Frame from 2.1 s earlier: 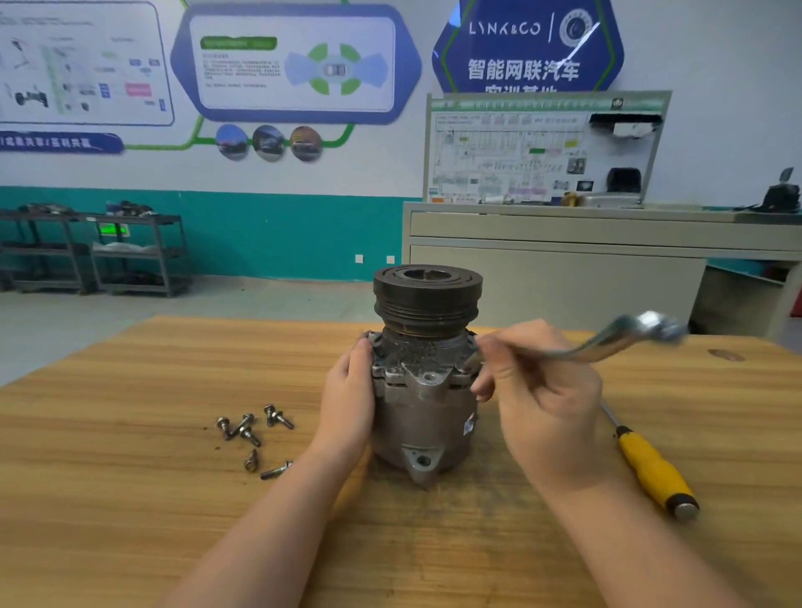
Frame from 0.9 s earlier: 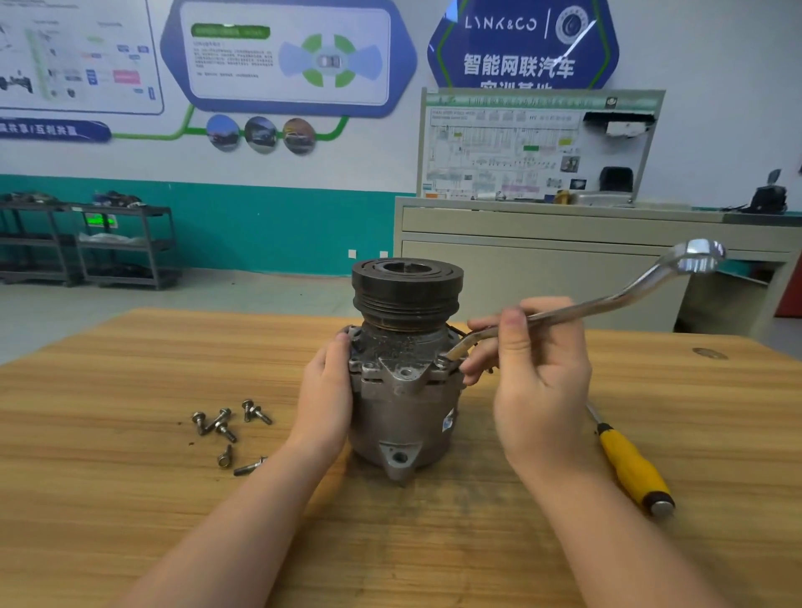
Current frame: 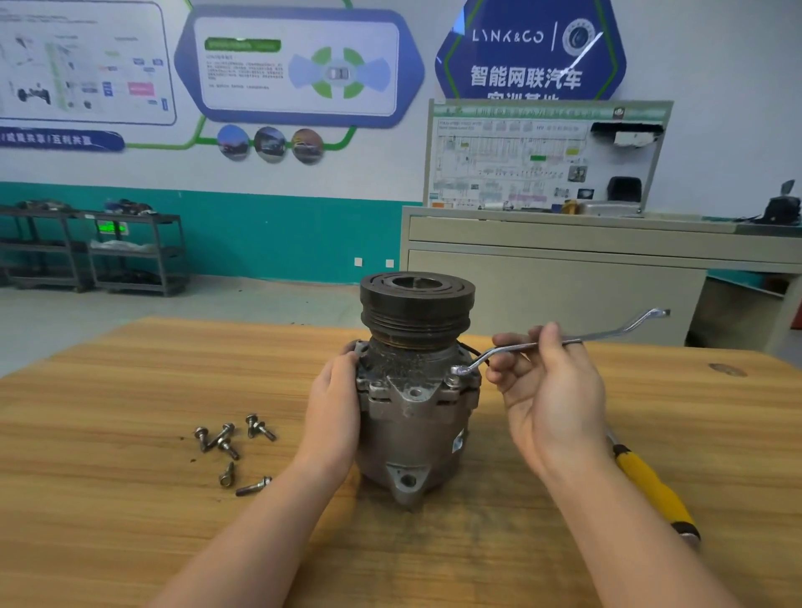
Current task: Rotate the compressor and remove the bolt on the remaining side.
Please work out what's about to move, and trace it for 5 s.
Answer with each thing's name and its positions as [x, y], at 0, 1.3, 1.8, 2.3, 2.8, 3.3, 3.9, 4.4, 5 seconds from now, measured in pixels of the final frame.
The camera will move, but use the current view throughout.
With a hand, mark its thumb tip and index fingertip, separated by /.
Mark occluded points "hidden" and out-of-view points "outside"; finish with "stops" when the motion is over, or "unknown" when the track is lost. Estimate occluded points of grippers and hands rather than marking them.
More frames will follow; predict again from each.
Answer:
silver offset ring wrench: [558, 341] [604, 342] [612, 379] [533, 360] [506, 372] [501, 376] [528, 359] [609, 331] [491, 417]
left hand: [347, 351]/[376, 333] [346, 350]/[378, 339] [347, 351]/[381, 340] [346, 351]/[372, 334] [345, 350]/[381, 338] [346, 351]/[377, 335] [347, 350]/[379, 335] [348, 350]/[371, 333] [355, 349]/[374, 350]
right hand: [551, 324]/[531, 329] [562, 316]/[563, 334] [551, 343]/[535, 354] [477, 365]/[483, 364] [449, 382]/[449, 375] [444, 377]/[446, 371] [524, 327]/[503, 327] [554, 321]/[570, 324] [442, 373]/[442, 375]

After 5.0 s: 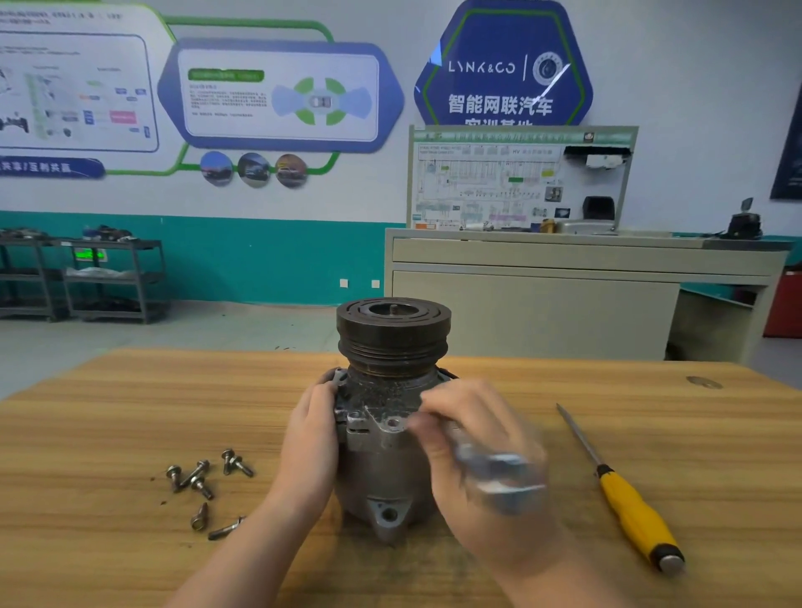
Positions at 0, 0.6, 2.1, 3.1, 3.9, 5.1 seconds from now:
silver offset ring wrench: [466, 449] [558, 353] [589, 392] [548, 395] [566, 443] [583, 409]
left hand: [334, 378]/[354, 378] [326, 379]/[356, 367] [324, 380]/[349, 360] [325, 383]/[352, 368] [324, 382]/[344, 362] [316, 379]/[356, 371]
right hand: [415, 406]/[418, 406] [544, 337]/[523, 350] [497, 349]/[524, 402] [489, 358]/[507, 380] [471, 361]/[501, 434] [476, 351]/[505, 413]

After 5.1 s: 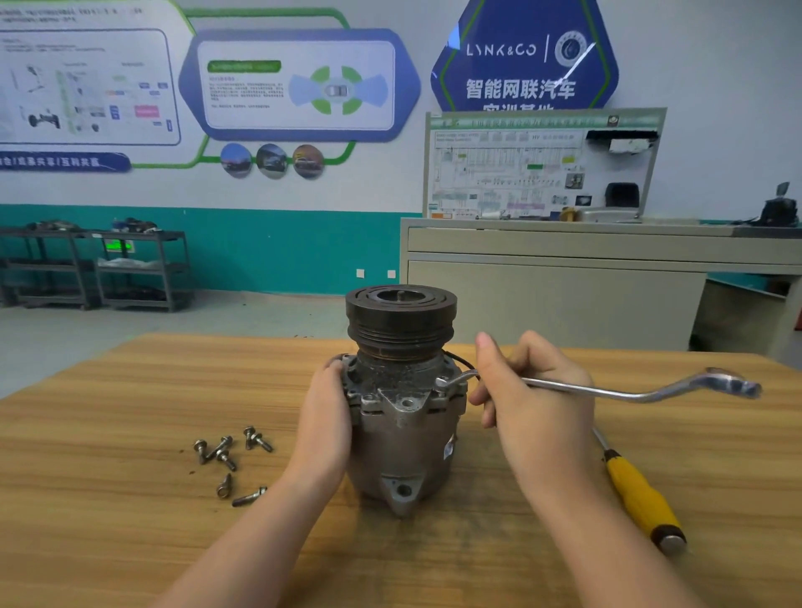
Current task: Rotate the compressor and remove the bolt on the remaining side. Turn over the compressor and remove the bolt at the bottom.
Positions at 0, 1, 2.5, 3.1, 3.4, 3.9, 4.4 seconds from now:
silver offset ring wrench: [583, 390] [580, 376] [510, 412] [510, 417] [496, 432] [532, 422] [515, 474]
short steel bolt: [441, 386] [443, 386] [440, 383] [436, 377] [427, 375] hidden hidden
left hand: [330, 361]/[367, 354] [342, 370]/[363, 354] [361, 357]/[352, 336] [449, 409]/[431, 383] [440, 382]/[437, 379] [194, 469]/[197, 469] [346, 362]/[292, 325]
right hand: [481, 334]/[508, 393] [536, 321]/[543, 351] [442, 382]/[478, 376] [443, 374]/[488, 369] [432, 369]/[486, 368] [495, 351]/[502, 371] [506, 442]/[495, 447]

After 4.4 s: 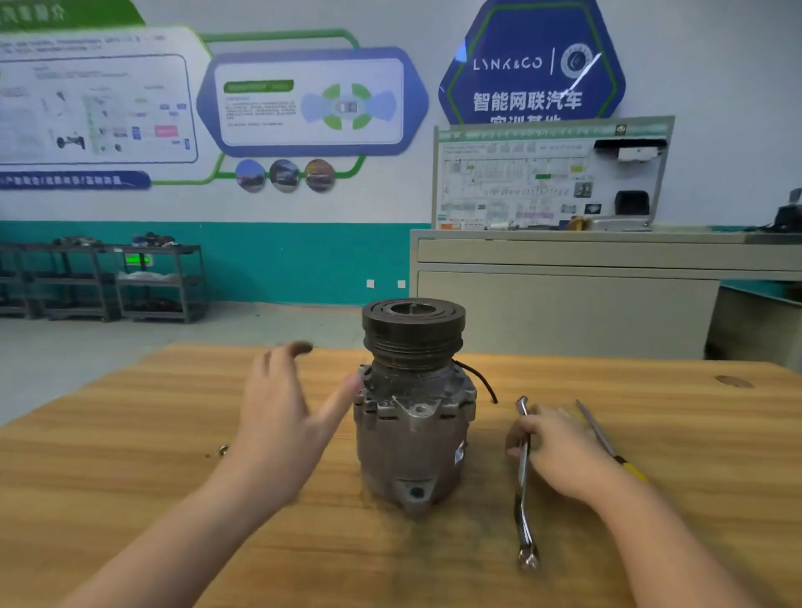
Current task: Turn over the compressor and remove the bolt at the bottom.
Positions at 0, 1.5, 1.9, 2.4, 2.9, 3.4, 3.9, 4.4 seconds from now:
gray metal compressor with black pulley: [414, 402] [432, 386] [446, 383] [458, 366] [472, 382] [446, 392] [397, 412] [395, 411]
silver offset ring wrench: [523, 476] [538, 469] [538, 469] [538, 469] [538, 469] [538, 469] [538, 469] [539, 432]
left hand: [364, 371]/[313, 337] [487, 328]/[460, 297] [487, 342]/[442, 269] [367, 393]/[410, 390] [382, 385]/[429, 390] [328, 351]/[365, 340] [329, 373]/[355, 383] [292, 384]/[307, 386]
right hand: [515, 448]/[504, 453] [475, 396]/[418, 366] [485, 407]/[427, 383] [503, 348]/[504, 338] [530, 367]/[499, 365] [491, 377]/[481, 358] [494, 383]/[513, 415] [539, 413]/[536, 429]

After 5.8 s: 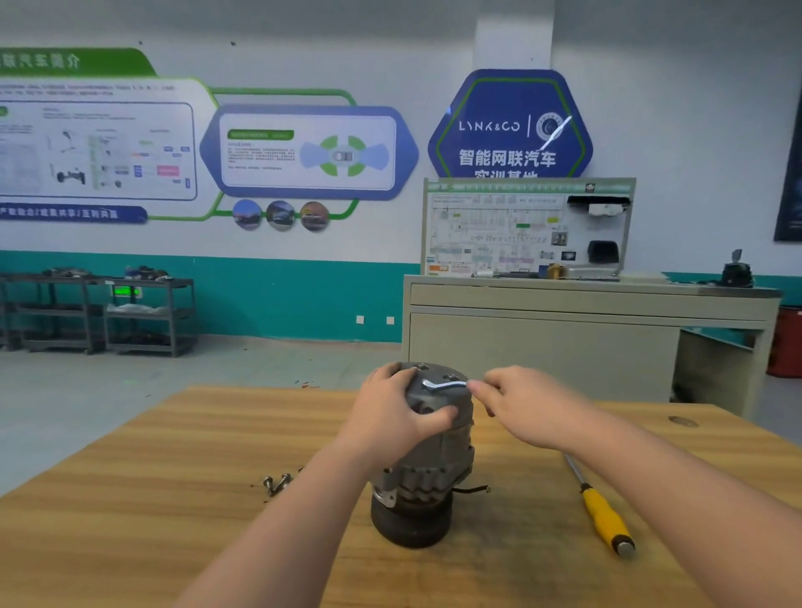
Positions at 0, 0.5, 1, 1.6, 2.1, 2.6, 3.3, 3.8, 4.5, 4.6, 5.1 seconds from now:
gray metal compressor with black pulley: [420, 455] [423, 458] [422, 456] [420, 435] [416, 443] [412, 451] [420, 452] [412, 448] stops
silver offset ring wrench: [508, 389] [527, 383] [528, 384] [433, 350] [352, 346] [412, 415] [495, 363] [491, 393] [482, 359] [471, 351] [528, 384]
left hand: [455, 409]/[415, 364] [462, 406]/[408, 361] [463, 408]/[411, 365] [424, 415]/[411, 375] [454, 494]/[400, 442] [383, 442]/[368, 427] [386, 452]/[376, 446] [440, 493]/[379, 417] [426, 483]/[372, 415] [426, 481]/[372, 413] [437, 486]/[377, 417]
right hand: [464, 380]/[481, 413] [457, 369]/[481, 374] [458, 357]/[483, 382] [419, 346]/[414, 336] [364, 351]/[362, 350] [405, 366]/[415, 394] [465, 345]/[479, 378] [458, 363]/[480, 398] [465, 351]/[471, 363] [457, 338]/[462, 351] [482, 353]/[497, 393]

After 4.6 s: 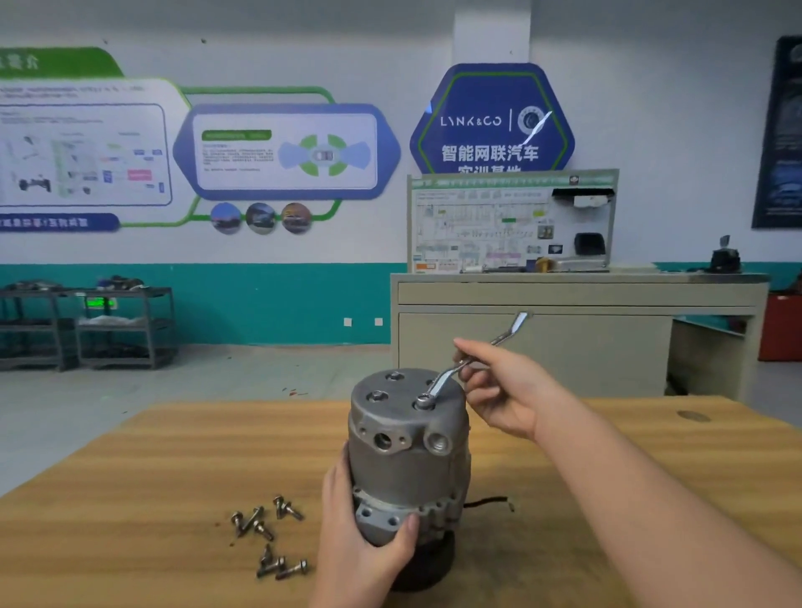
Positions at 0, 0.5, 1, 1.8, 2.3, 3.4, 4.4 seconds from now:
silver offset ring wrench: [476, 356] [568, 398] [439, 449] [534, 359] [515, 415] [559, 367] [520, 376]
left hand: [424, 519]/[354, 435] [437, 526]/[360, 439] [441, 520]/[347, 440] [409, 513]/[348, 444] [431, 517]/[355, 441] [430, 529]/[354, 434] [423, 529]/[357, 438]
right hand: [452, 339]/[459, 354] [486, 356]/[508, 406] [411, 405]/[426, 432] [466, 334]/[501, 365] [435, 370]/[474, 412] [481, 347]/[517, 373] [474, 357]/[487, 377]

